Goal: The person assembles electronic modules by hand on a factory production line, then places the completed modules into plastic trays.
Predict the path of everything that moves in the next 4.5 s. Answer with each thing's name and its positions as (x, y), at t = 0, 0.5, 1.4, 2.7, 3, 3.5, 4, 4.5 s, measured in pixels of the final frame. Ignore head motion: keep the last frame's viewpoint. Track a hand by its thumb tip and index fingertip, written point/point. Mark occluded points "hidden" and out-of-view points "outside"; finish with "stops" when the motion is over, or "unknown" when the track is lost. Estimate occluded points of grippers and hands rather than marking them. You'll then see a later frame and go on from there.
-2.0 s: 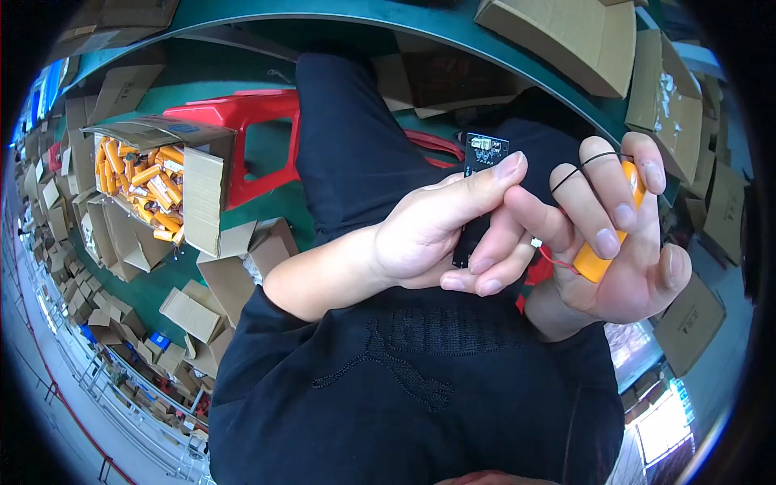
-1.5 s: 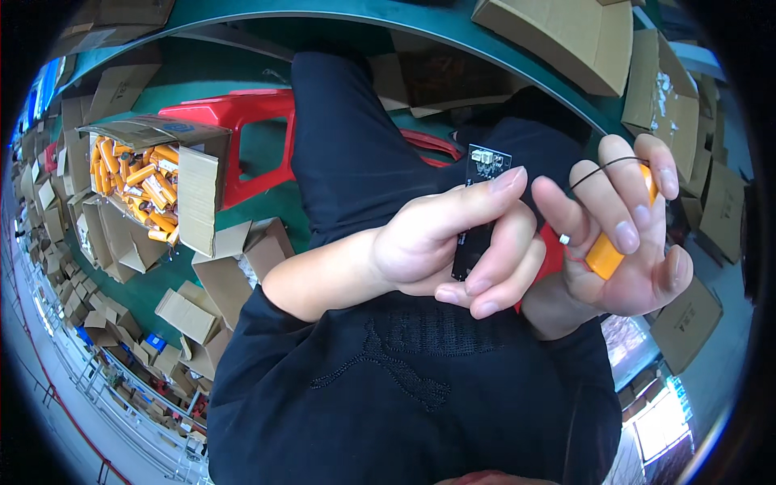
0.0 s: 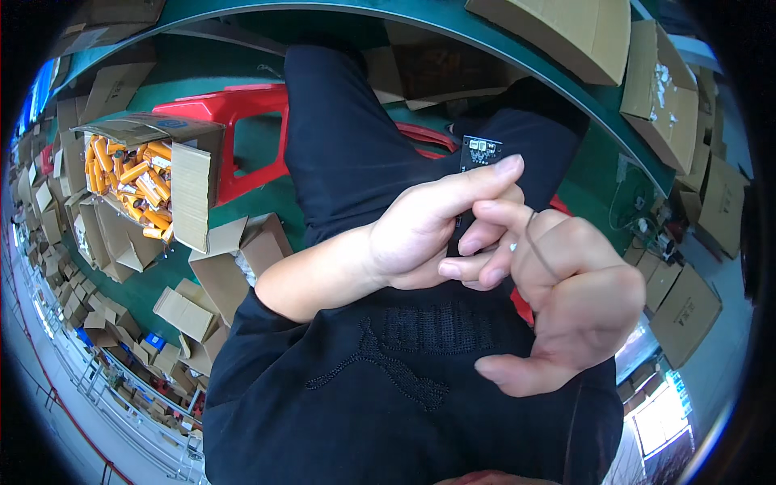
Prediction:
small black circuit board: (473, 192) (473, 197) (473, 201) (442, 162) (447, 154) (426, 217) (362, 147) (379, 167)
orange battery with wire leads: (605, 287) (608, 282) (629, 247) (552, 156) (521, 161) (504, 162) (484, 164) (484, 164)
left hand: (490, 148)/(468, 247) (492, 148)/(463, 270) (495, 151)/(452, 259) (512, 197)/(506, 164) (506, 183)/(508, 166) (494, 222)/(502, 212) (456, 213)/(450, 178) (310, 131)/(423, 165)
right hand: (467, 367)/(524, 325) (533, 387)/(610, 332) (605, 359)/(632, 296) (607, 182)/(585, 162) (526, 165)/(506, 127) (480, 221)/(454, 160) (459, 184)/(432, 178) (461, 166)/(464, 160)

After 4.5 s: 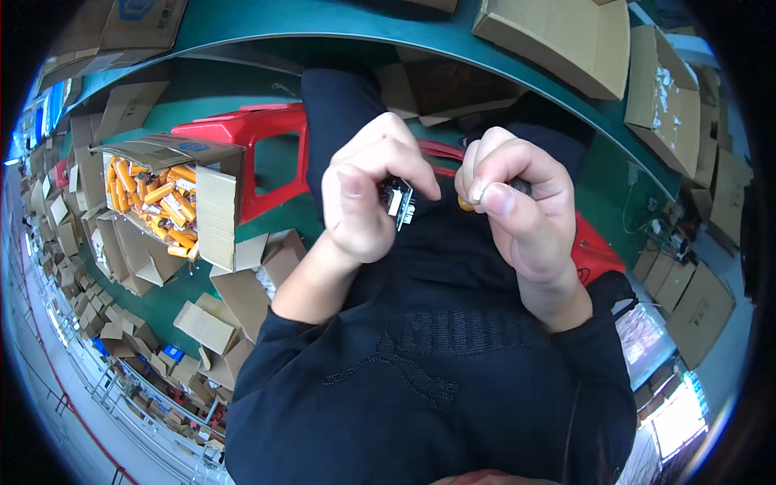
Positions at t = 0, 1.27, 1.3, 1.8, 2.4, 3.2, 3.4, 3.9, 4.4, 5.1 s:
small black circuit board: (399, 201) (426, 202) (425, 202) (432, 203) (439, 194) (447, 191) (449, 191) (437, 174) (432, 170) (341, 123)
orange battery with wire leads: (491, 194) (497, 195) (496, 194) (503, 194) (510, 192) (509, 183) (511, 181) (503, 165) (487, 183) (511, 154)
left hand: (340, 177)/(437, 193) (410, 154)/(440, 189) (410, 153)/(439, 187) (421, 154)/(442, 190) (422, 149)/(443, 189) unknown
right hand: (471, 197)/(474, 192) (445, 207)/(448, 202) (445, 206)/(448, 201) (451, 201)/(453, 199) (458, 193)/(461, 194) (467, 186)/(464, 190) (470, 183)/(464, 186) (460, 176)/(457, 174) (458, 184)/(457, 181) (512, 127)/(507, 115)

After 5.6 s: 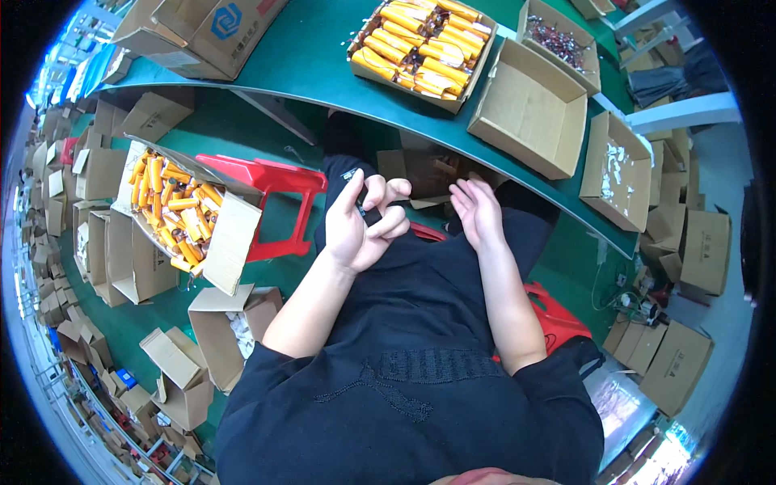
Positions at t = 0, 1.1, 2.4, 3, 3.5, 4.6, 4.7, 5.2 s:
small black circuit board: (356, 190) (381, 187) (410, 178) (427, 215) (399, 239) (366, 220) stops
orange battery with wire leads: hidden hidden (434, 151) (436, 172) (428, 245) (457, 250) (458, 245) (460, 236)
left hand: (357, 169)/(367, 205) (416, 203)/(411, 190) (452, 178)/(433, 135) (442, 207)/(440, 191) (433, 228)/(435, 216) (418, 232)/(421, 219) (417, 225)/(419, 214) (416, 224)/(418, 212)
right hand: (471, 185)/(465, 180) (484, 153)/(484, 136) (522, 108)/(464, 94) (510, 211)/(464, 169) (445, 223)/(410, 231) (427, 240)/(427, 232) (425, 235)/(430, 227) (428, 225)/(433, 216)

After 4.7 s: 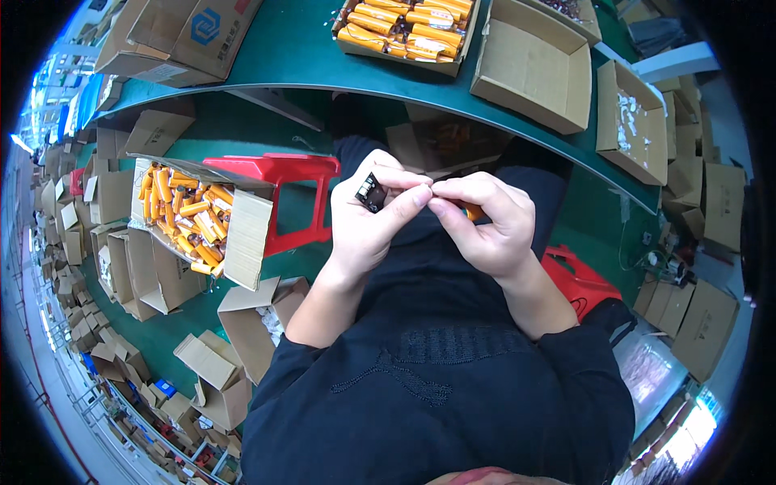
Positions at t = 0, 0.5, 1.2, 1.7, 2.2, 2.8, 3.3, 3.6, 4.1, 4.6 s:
small black circuit board: (371, 193) (375, 194) (383, 201) (407, 209) (412, 212) (412, 220) (409, 218) (410, 218) (410, 222) (415, 230)
orange battery with wire leads: (473, 211) (474, 202) (475, 208) (471, 226) (467, 226) (462, 233) (460, 235) (459, 235) (456, 228) (462, 231)
left hand: (427, 194)/(428, 183) (426, 194)/(427, 181) (388, 180)/(423, 205) (392, 181)/(430, 208) (400, 187)/(432, 210) (396, 192)/(429, 215) (391, 192)/(429, 217) (397, 193)/(428, 216) (397, 199)/(422, 218) (397, 204)/(426, 228)
right hand: (437, 205)/(441, 195) (439, 193)/(442, 183) (444, 205)/(447, 193) (438, 218)/(439, 206) (434, 220)/(437, 208) (433, 223)/(436, 212) (430, 225)/(433, 214) (429, 224)/(432, 213) (425, 229)/(426, 219) (432, 231)/(433, 224)

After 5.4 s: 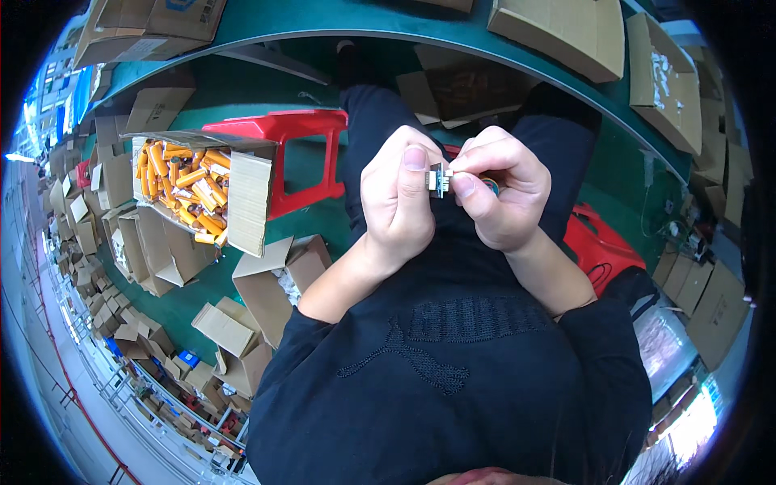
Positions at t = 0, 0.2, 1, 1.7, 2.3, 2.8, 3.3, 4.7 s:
small black circuit board: (438, 179) (436, 179) (438, 174) (437, 182) (437, 177) (437, 160) (439, 161) (446, 180)
orange battery with wire leads: (490, 186) (488, 185) (492, 183) (493, 182) (489, 177) (492, 158) (493, 163) (499, 178)
left hand: (411, 151)/(448, 178) (415, 150)/(446, 176) (425, 155)/(434, 183) (437, 154)/(443, 194) (438, 157)/(445, 192) (424, 139)/(437, 174) (426, 136)/(440, 176) (423, 150)/(437, 189)
right hand: (449, 182)/(455, 170) (449, 183)/(452, 170) (455, 180)/(455, 168) (451, 185)/(448, 166) (450, 191)/(451, 173) (459, 161)/(460, 147) (462, 164)/(463, 150) (470, 183)/(468, 179)

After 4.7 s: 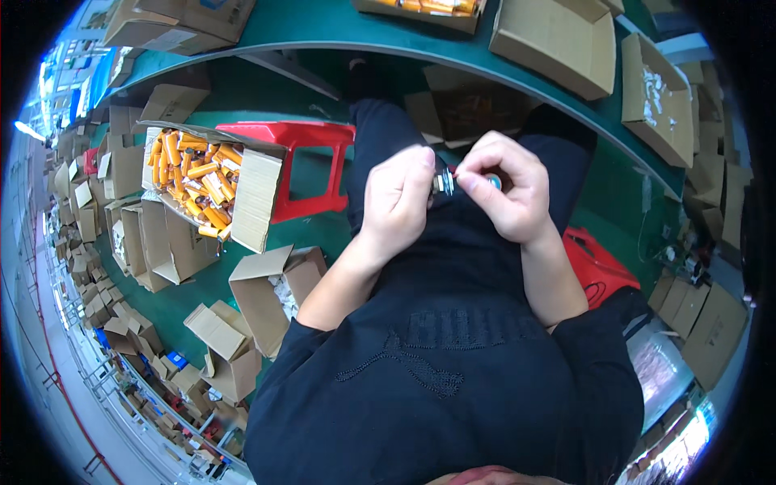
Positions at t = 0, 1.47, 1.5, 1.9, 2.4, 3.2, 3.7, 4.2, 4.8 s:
small black circuit board: (444, 182) (331, 3) (331, 3) outside (414, 50) (455, 123) (451, 144) (438, 102) (459, 113)
orange battery with wire leads: hidden hidden hidden hidden (476, 88) (499, 128) (483, 129) (476, 136) (528, 138)
left hand: (423, 152)/(435, 191) (355, 2)/(344, 14) (357, 1)/(345, 13) outside (461, 59)/(440, 65) (508, 149)/(468, 145) (489, 143)/(454, 152) (473, 117)/(451, 126) (484, 121)/(480, 142)
right hand: (465, 185)/(464, 180) (478, 130)/(472, 131) (479, 130)/(473, 131) (490, 135)/(485, 135) (508, 146)/(515, 131) (499, 146)/(517, 126) (527, 150)/(509, 104) (493, 173)/(489, 136) (546, 130)/(540, 128)

